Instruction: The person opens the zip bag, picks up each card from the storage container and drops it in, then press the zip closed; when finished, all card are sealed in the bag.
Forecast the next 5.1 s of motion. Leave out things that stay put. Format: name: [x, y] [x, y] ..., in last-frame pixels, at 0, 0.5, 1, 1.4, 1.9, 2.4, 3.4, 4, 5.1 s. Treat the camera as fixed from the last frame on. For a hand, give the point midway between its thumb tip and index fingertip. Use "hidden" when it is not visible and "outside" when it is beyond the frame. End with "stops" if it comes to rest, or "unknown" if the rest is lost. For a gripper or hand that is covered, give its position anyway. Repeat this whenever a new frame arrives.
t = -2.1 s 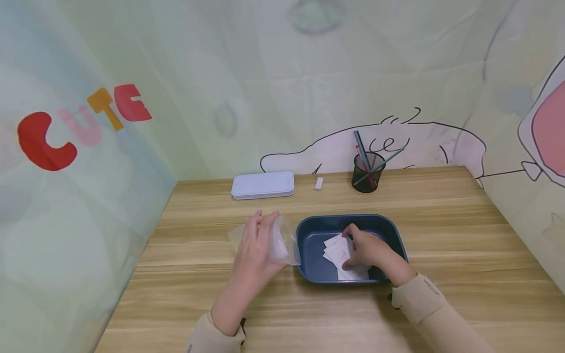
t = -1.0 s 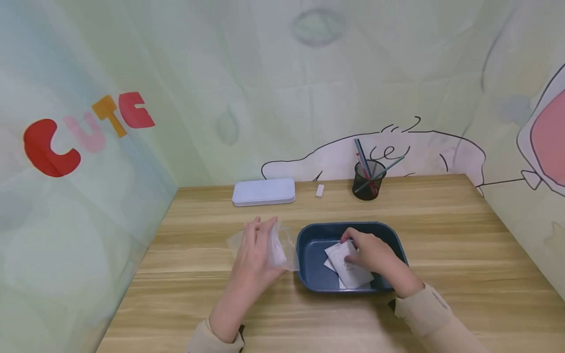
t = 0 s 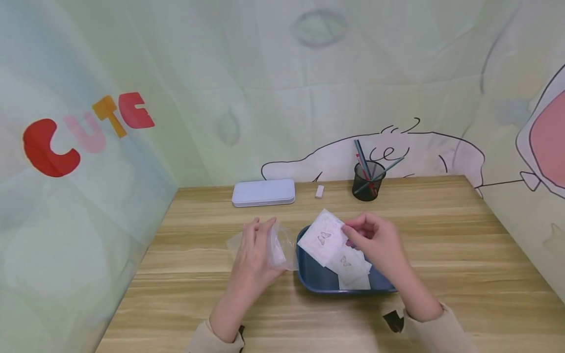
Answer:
white butterfly card: [323, 237] [311, 233] [307, 237] [304, 239] [303, 239] [297, 243] [282, 248] hidden hidden
right hand: [332, 227] [326, 234] [321, 238] [318, 242] [317, 238] [310, 243] [283, 256] [281, 256] [335, 253]

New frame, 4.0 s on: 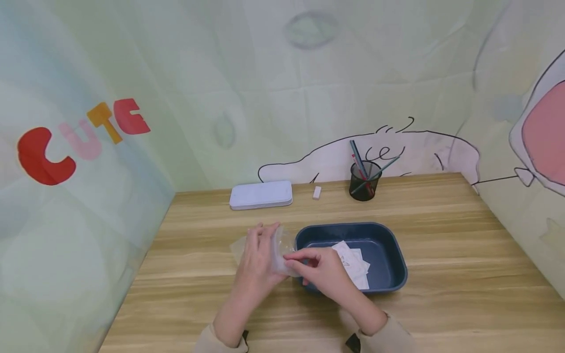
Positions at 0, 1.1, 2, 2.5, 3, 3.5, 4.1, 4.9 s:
white butterfly card: [346, 259] [341, 261] [345, 268] [340, 270] [337, 264] [320, 243] [313, 234] [291, 244]
right hand: [278, 258] [333, 254] [332, 257] [336, 250] [338, 247] [333, 238] [330, 236] [307, 246]

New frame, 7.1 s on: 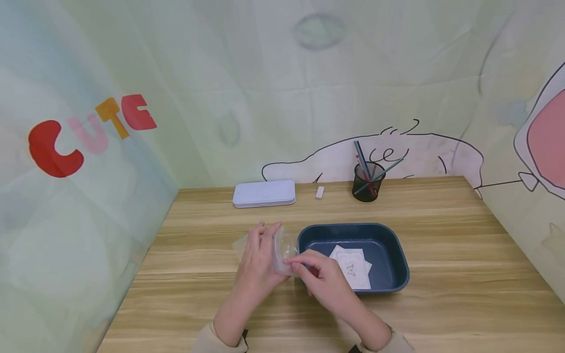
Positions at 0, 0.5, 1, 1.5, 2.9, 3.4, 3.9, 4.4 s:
white butterfly card: [353, 269] [353, 269] [351, 269] [349, 268] [346, 259] [327, 239] [310, 232] [301, 238]
right hand: [280, 260] [329, 250] [341, 260] [341, 259] [343, 243] [338, 233] [327, 232] [317, 239]

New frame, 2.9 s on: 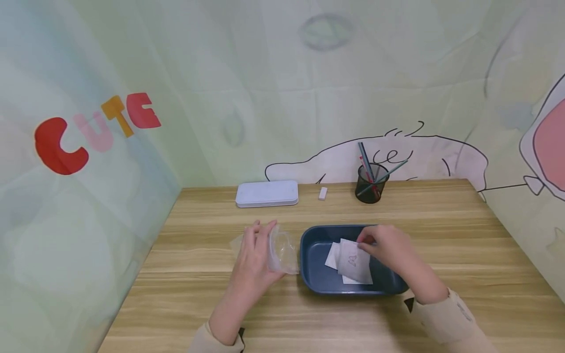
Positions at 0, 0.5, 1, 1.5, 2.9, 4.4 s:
white butterfly card: [354, 261] [337, 240] [321, 233] [309, 239] [296, 245] [286, 250]
right hand: [347, 244] [342, 234] [331, 233] [321, 240] [307, 245] [280, 256]

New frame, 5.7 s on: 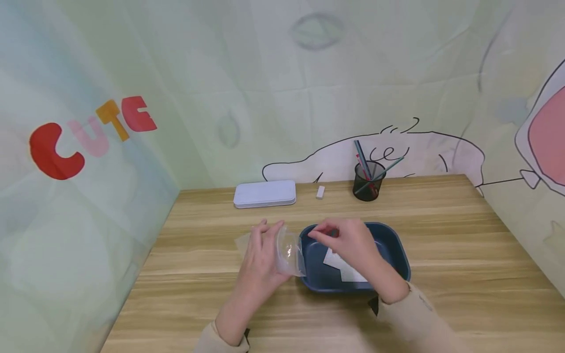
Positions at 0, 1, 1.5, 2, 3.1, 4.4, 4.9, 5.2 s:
white butterfly card: [338, 259] [338, 255] [338, 258] [341, 262] [345, 256] [325, 246] [319, 241] [316, 237]
right hand: [300, 237] [325, 253] [322, 253] [324, 254] [326, 236] stops

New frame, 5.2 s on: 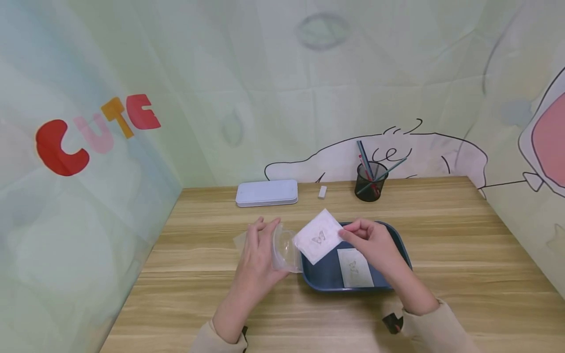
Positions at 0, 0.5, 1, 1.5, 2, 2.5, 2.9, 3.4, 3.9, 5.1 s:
white butterfly card: [319, 236] [321, 233] [316, 233] [303, 240] [296, 241] [288, 245] [285, 246] [283, 251] hidden hidden
right hand: [329, 232] [332, 229] [332, 232] [319, 238] [310, 241] [299, 248] [293, 252] [285, 258] [281, 259] [333, 248]

